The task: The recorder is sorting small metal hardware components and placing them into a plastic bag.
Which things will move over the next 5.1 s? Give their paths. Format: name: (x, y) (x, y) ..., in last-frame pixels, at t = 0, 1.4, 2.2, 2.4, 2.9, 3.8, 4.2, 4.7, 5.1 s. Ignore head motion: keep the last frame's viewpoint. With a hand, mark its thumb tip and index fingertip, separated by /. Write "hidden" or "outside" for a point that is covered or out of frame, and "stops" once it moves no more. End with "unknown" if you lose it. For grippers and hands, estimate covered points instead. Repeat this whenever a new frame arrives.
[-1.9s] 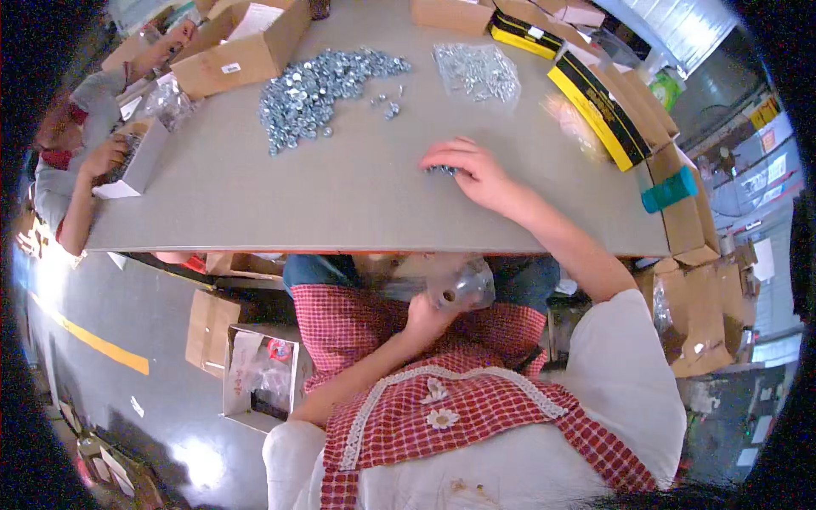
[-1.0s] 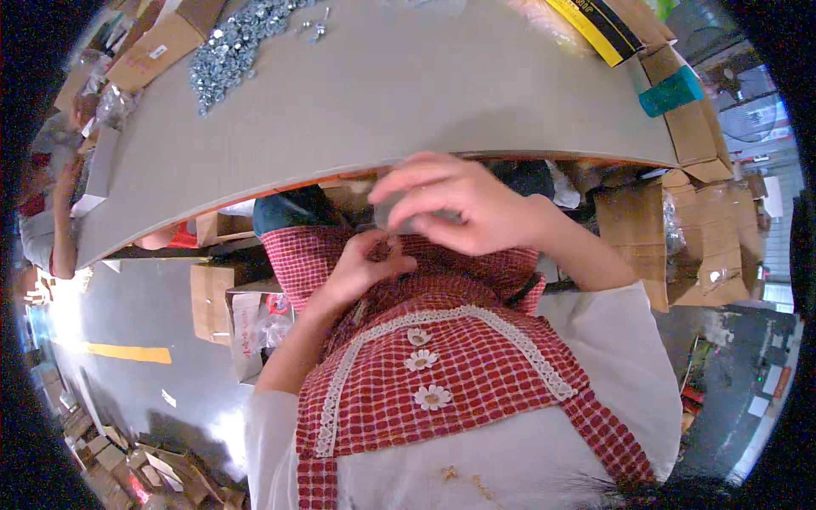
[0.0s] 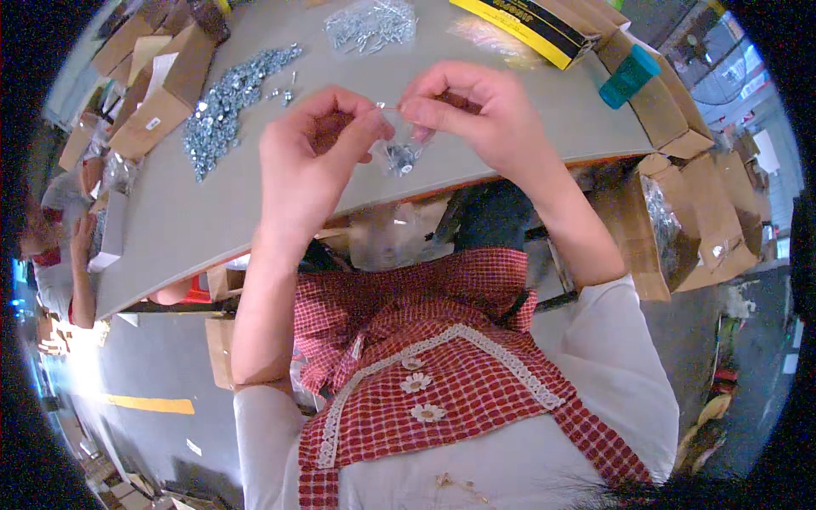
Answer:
small clear zip bag: (400, 144) (464, 136) (671, 189) hidden hidden hidden hidden hidden hidden
small clear zip bag: hidden hidden hidden hidden (514, 57) (386, 179) (375, 188) (369, 202) (361, 219)
handful of small metal hardware: (402, 158) (468, 153) hidden hidden hidden hidden hidden hidden hidden
left hand: (374, 116)/(376, 122) (417, 119)/(430, 125) (377, 131)/(382, 124) (396, 150)/(399, 141) (411, 166)/(415, 160) (373, 159)/(373, 159) (367, 170)/(365, 173) (359, 189)/(352, 188) (357, 202)/(362, 207)
right hand: (411, 115)/(408, 112) (482, 185)/(465, 175) (670, 200)/(663, 190) (614, 145)/(606, 139) (520, 67)/(520, 65) (399, 168)/(398, 164) (396, 188)/(397, 195) (385, 188)/(366, 167) (385, 213)/(374, 201)

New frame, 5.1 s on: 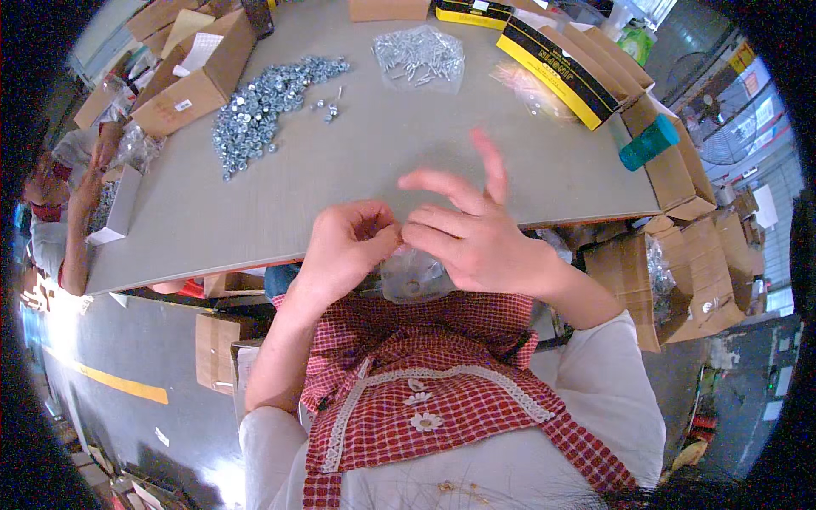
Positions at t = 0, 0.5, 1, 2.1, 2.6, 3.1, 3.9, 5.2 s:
clear plastic funnel: (414, 277) (414, 277) (414, 277) (440, 271) (429, 276) (430, 279) (425, 278) hidden
small clear zip bag: (402, 250) (387, 192) (371, 177) hidden hidden hidden hidden (361, 303)
left hand: (398, 233)/(401, 238) (357, 169)/(365, 170) (336, 197)/(326, 171) (440, 303)/(428, 288) (452, 292)/(432, 279) (447, 291)/(434, 277) (443, 293)/(428, 284) (383, 323)/(377, 292)
right hand: (426, 249)/(419, 236) (440, 245)/(402, 217) (411, 224)/(382, 199) (413, 207)/(365, 195) (407, 107)/(416, 79) (407, 109)/(415, 75) (411, 160)/(399, 126) (387, 316)/(382, 305)

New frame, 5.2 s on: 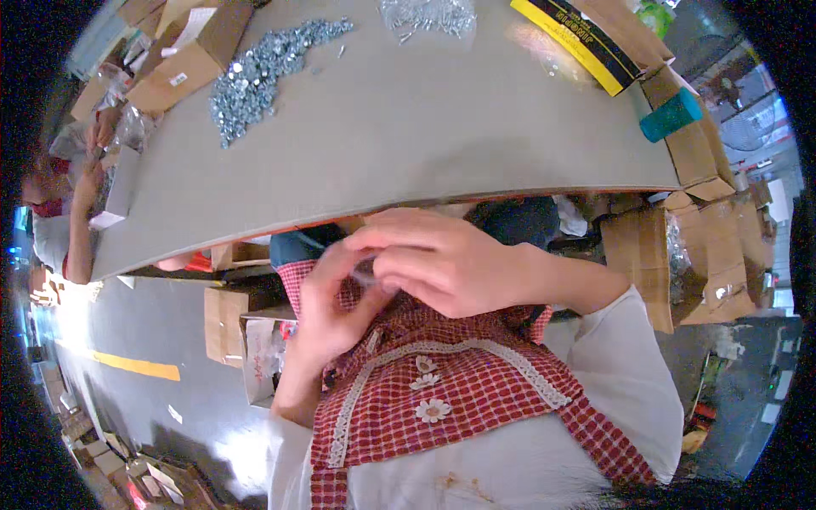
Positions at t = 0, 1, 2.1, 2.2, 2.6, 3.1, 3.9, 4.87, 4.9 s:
small clear zip bag: (366, 272) (571, 212) hidden hidden hidden hidden hidden hidden hidden
small clear zip bag: hidden hidden (471, 131) (470, 133) (455, 144) (436, 147) (407, 195) (369, 195) (369, 196)
left hand: (391, 292)/(384, 259) (523, 155)/(519, 159) (430, 164)/(415, 124) (417, 152)/(398, 112) (423, 162)/(399, 130) (430, 162)/(410, 141) (393, 153)/(382, 170) (366, 171)/(363, 165) (365, 172)/(363, 164)
right hand: (394, 286)/(389, 273) (592, 203)/(580, 217) (468, 152)/(473, 141) (460, 150)/(467, 131) (456, 155)/(460, 141) (451, 154)/(455, 143) (422, 181)/(424, 181) (375, 166)/(365, 154) (375, 165)/(365, 155)

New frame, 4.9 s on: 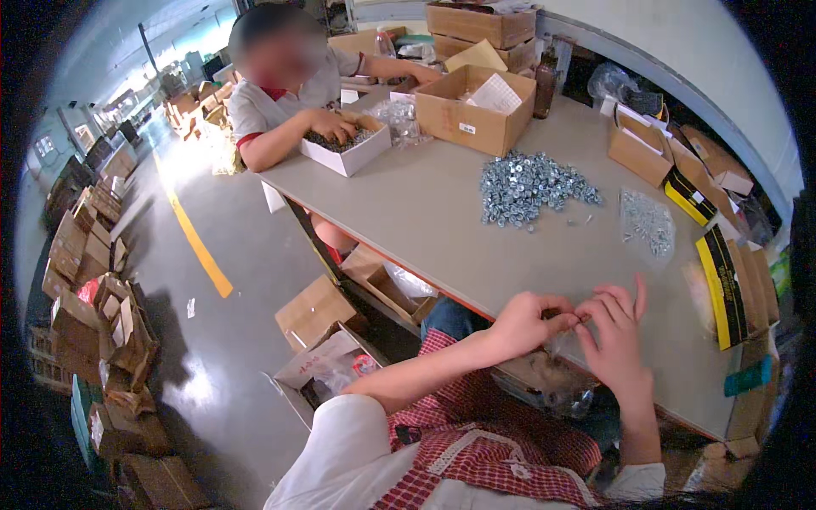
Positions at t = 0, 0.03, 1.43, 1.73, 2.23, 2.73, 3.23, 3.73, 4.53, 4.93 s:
left hand: (572, 324)/(570, 317) (572, 324)/(570, 316) (567, 345)/(580, 315) (571, 333)/(580, 304) (567, 312)/(579, 284) (572, 284)/(581, 261) (575, 305)/(591, 275) (576, 307)/(591, 280) stops
right hand: (585, 327)/(586, 316) (584, 326)/(585, 316) (570, 368)/(569, 348) (566, 363)/(567, 339) (557, 338)/(559, 315) (569, 312)/(569, 283) (572, 326)/(575, 295) stops

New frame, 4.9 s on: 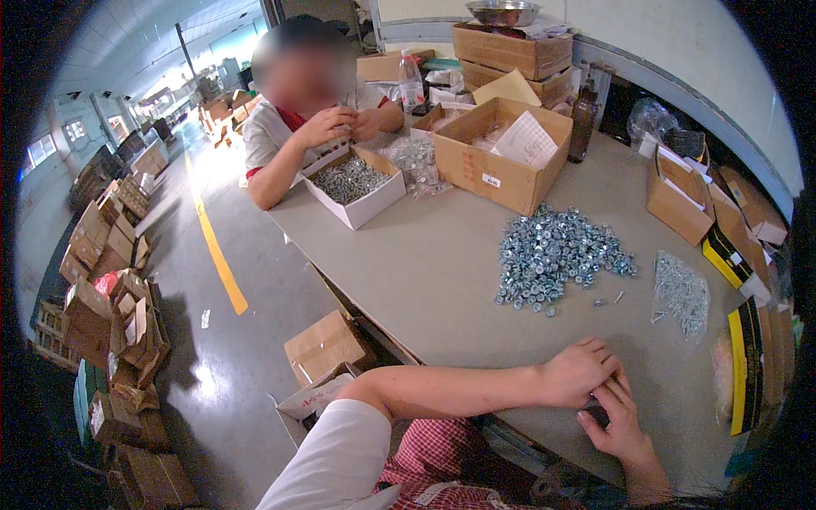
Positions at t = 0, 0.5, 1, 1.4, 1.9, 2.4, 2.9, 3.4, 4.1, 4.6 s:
left hand: (590, 394)/(610, 369) (590, 393)/(610, 368) (602, 377)/(615, 354) (608, 374)/(621, 351) (602, 380)/(617, 357) (597, 382)/(613, 359) (598, 382)/(614, 359) (592, 383)/(614, 356) (596, 376)/(615, 350) (594, 352)/(599, 334)
right hand: (580, 420)/(588, 388) (581, 417)/(590, 389) (580, 410)/(588, 377) (587, 406)/(595, 376) (585, 409)/(595, 376) (581, 404)/(591, 379) (582, 406)/(593, 378) (582, 406)/(593, 374) (580, 409)/(593, 372) (598, 404)/(599, 393)

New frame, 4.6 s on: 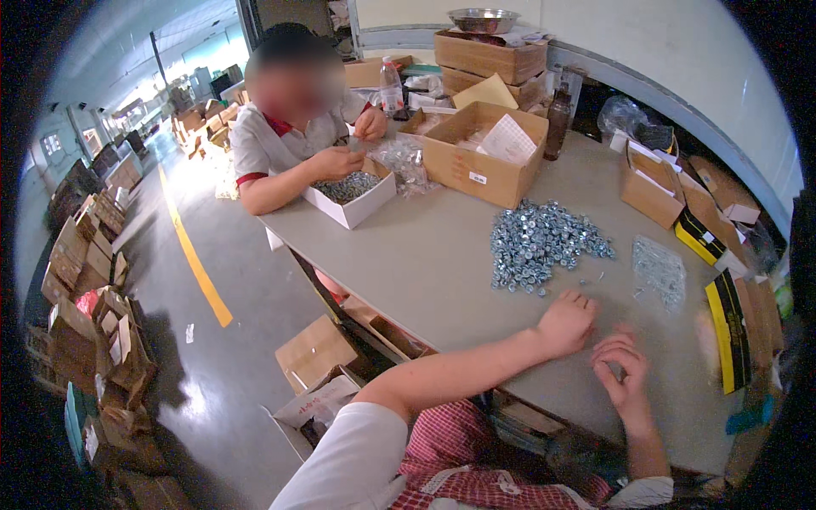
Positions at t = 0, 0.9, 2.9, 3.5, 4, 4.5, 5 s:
left hand: (584, 329)/(587, 313) (581, 321)/(577, 312) stops
right hand: (596, 371)/(595, 361) outside unknown

